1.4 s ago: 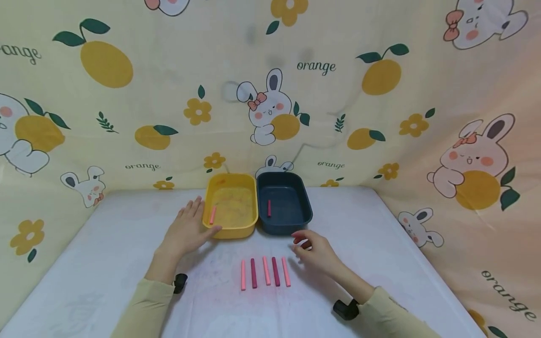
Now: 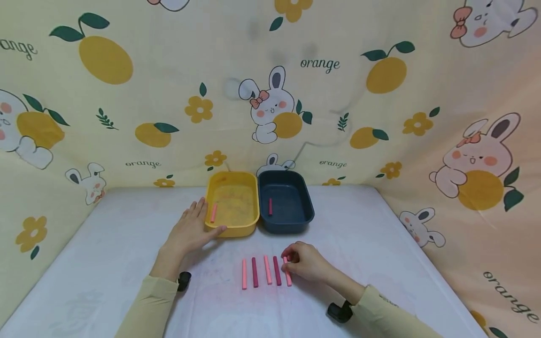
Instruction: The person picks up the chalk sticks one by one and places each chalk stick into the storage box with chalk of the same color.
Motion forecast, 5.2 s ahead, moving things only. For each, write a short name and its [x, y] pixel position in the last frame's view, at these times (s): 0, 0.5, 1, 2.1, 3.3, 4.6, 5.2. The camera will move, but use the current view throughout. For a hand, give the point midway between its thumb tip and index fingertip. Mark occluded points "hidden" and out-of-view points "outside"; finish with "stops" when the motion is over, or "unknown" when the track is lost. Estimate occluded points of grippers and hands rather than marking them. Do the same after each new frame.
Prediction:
light pink chalk stick: [287, 271] [287, 272] [283, 258] [245, 216] [222, 206] [217, 215] [218, 215]
right hand: [286, 264] [286, 261] [285, 247] [250, 206] [227, 196] [223, 205] [224, 203]

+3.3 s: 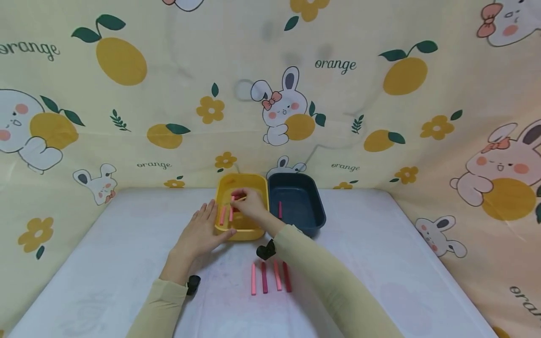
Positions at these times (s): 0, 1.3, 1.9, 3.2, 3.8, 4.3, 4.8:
right hand: [236, 198] [233, 207] [234, 205] [257, 203] [274, 224] [283, 251] [289, 265]

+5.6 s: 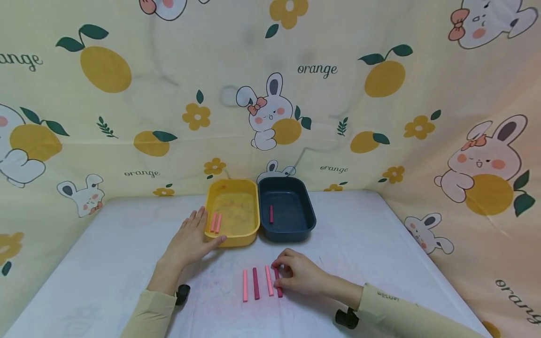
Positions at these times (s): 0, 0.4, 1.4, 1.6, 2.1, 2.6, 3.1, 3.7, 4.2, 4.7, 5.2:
dark red chalk stick: [278, 282] [278, 282] [278, 279] [278, 273] [276, 255] [278, 231] [281, 218] [279, 210] [277, 213] stops
right hand: [277, 277] [277, 275] [278, 269] [279, 262] [278, 244] [282, 220] [285, 208] [283, 202] [281, 204] [281, 207] [280, 209]

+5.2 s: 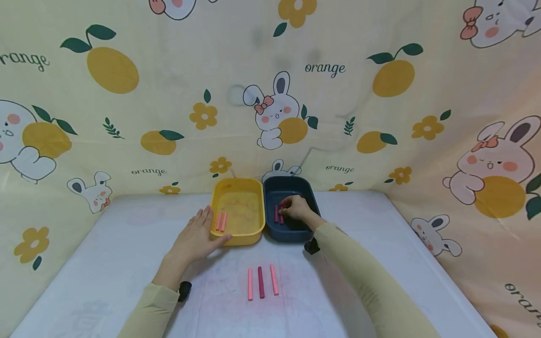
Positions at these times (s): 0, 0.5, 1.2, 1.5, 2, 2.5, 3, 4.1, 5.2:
light pink chalk stick: [274, 280] [274, 280] [274, 280] [274, 280] [274, 280] [274, 280] [274, 281] [275, 280] [267, 252]
right hand: [285, 208] [287, 204] [287, 206] [287, 219] [280, 248] [276, 269] [274, 276] [275, 272] [269, 244]

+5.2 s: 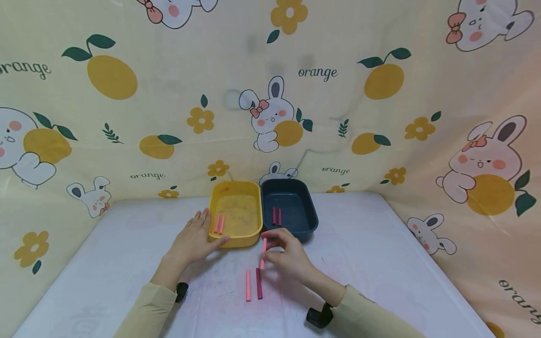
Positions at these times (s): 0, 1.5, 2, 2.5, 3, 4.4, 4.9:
light pink chalk stick: [264, 253] [241, 221] [232, 217] [228, 218] [228, 222] stops
right hand: [266, 245] [245, 214] [236, 209] [231, 211] [232, 214] [232, 213] [237, 206]

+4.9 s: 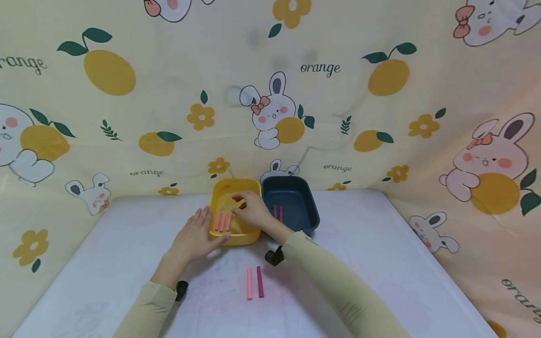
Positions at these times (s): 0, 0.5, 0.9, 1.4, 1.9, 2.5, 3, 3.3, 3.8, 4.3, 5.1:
dark red chalk stick: [260, 282] [260, 282] [260, 282] [260, 282] [259, 281] [258, 280] [258, 280] [259, 280] [264, 268] [276, 250] [293, 215]
right hand: [238, 204] [254, 214] [263, 234] [266, 265] [261, 279] [258, 279] [258, 276] [259, 277] [266, 262] [278, 241] [297, 206]

